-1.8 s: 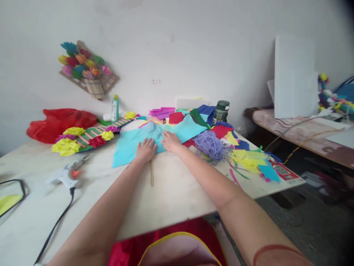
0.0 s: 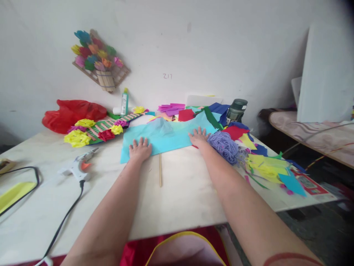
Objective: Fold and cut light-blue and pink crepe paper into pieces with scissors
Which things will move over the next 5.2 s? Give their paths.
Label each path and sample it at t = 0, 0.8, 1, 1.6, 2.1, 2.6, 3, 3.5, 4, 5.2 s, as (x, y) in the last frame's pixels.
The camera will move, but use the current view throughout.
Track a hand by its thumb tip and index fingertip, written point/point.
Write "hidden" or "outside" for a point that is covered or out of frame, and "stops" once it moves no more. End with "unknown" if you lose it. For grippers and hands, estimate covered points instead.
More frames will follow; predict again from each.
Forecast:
light-blue crepe paper sheet: (166, 137) (165, 137) (165, 136) (166, 137) (165, 137) (165, 137) (165, 137) (166, 134) (165, 134) (142, 118)
left hand: (151, 144)/(146, 139) (155, 144)/(158, 139) (156, 144)/(159, 140) (148, 143)/(141, 138) (146, 143)/(145, 139) (151, 157)/(149, 143) (145, 157)/(150, 145) (143, 151)/(149, 144) (139, 157)/(141, 143) (88, 115)/(85, 123)
right hand: (190, 133)/(195, 129) (175, 134)/(177, 127) (161, 141)/(160, 136) (175, 136)/(180, 132) (178, 136)/(179, 131) (177, 151)/(171, 138) (178, 148)/(171, 139) (175, 146)/(169, 137) (182, 138)/(176, 133) (201, 111)/(203, 110)

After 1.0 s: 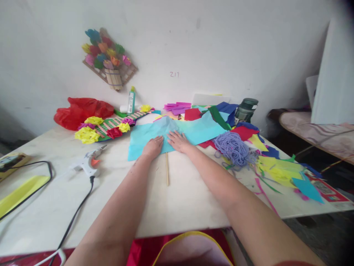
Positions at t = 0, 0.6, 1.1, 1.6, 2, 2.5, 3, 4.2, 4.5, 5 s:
light-blue crepe paper sheet: (171, 134) (172, 135) (172, 135) (172, 136) (172, 135) (173, 133) (172, 133) (150, 116) (161, 118) (168, 141)
left hand: (163, 142)/(165, 139) (154, 141)/(147, 137) (153, 141)/(152, 138) (158, 155)/(155, 141) (152, 155)/(156, 143) (150, 149)/(156, 143) (146, 155)/(147, 141) (99, 112)/(96, 120) (97, 106)/(95, 109) (126, 130)/(124, 133)
right hand: (167, 140)/(166, 134) (182, 135)/(187, 131) (184, 135)/(186, 130) (184, 150)/(177, 137) (185, 147)/(177, 138) (181, 145)/(175, 135) (189, 137)/(183, 132) (210, 110)/(211, 109) (219, 106)/(222, 105) (215, 124)/(217, 124)

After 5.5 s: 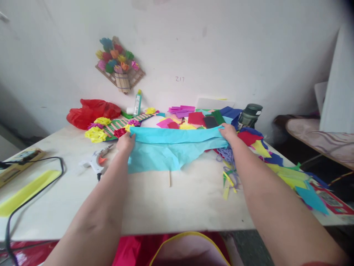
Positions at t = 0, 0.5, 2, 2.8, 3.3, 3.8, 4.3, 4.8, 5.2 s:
light-blue crepe paper sheet: (173, 146) (176, 148) (171, 150) (170, 150) (170, 151) (173, 148) (175, 147) (173, 140) (172, 135)
left hand: (136, 134)/(133, 138) (145, 130)/(140, 125) (150, 142)/(147, 137) (146, 141)/(143, 136) (155, 139)/(157, 141) (154, 138)/(155, 141) (155, 137)/(156, 140) (113, 114)/(127, 119) (142, 133)/(137, 133)
right hand: (219, 129)/(220, 127) (213, 127)/(217, 122) (170, 146)/(176, 135) (171, 146)/(177, 135) (171, 145)/(174, 134) (162, 162)/(162, 158) (162, 167)/(158, 166) (169, 128)/(163, 129) (170, 124)/(163, 123)

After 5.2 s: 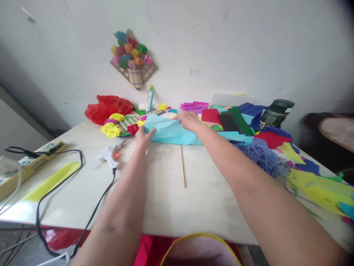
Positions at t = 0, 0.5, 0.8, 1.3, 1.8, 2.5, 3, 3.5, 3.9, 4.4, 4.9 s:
left hand: (155, 130)/(149, 130) (152, 129)/(148, 134) (150, 128)/(147, 133) (151, 128)/(147, 133) (150, 128)/(145, 132) (151, 128)/(146, 132) (150, 132)/(144, 126) (149, 134)/(147, 132) (149, 133)/(148, 131) (151, 132)/(149, 130) (151, 137)/(148, 135)
right hand: (183, 121)/(175, 120) (187, 135)/(189, 123) (209, 143)/(206, 133) (233, 140)/(229, 138) (238, 137)/(233, 128) (239, 135)/(239, 129) (241, 136)/(241, 126) (195, 133)/(198, 126) unknown

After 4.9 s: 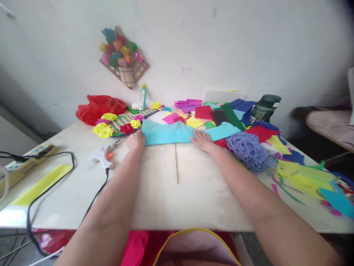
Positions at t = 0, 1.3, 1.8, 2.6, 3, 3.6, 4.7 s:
left hand: (144, 135)/(141, 134) (172, 142)/(174, 136) (168, 139)/(165, 133) (162, 139)/(160, 132) (158, 139)/(156, 132) (161, 138)/(153, 130) unknown

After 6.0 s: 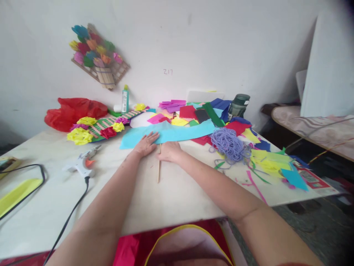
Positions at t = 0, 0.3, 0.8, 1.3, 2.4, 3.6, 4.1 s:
thin wooden stick: (160, 163) (182, 157) (196, 152) (209, 147) stops
black-handled scissors: hidden hidden hidden (170, 137) (186, 126) (176, 119) (176, 119)
right hand: (157, 152)/(162, 150) (173, 154)/(173, 151) (200, 141)/(199, 139) (173, 143)/(171, 139) (194, 133)/(186, 127) (160, 141)/(161, 134) (179, 134)/(182, 129)

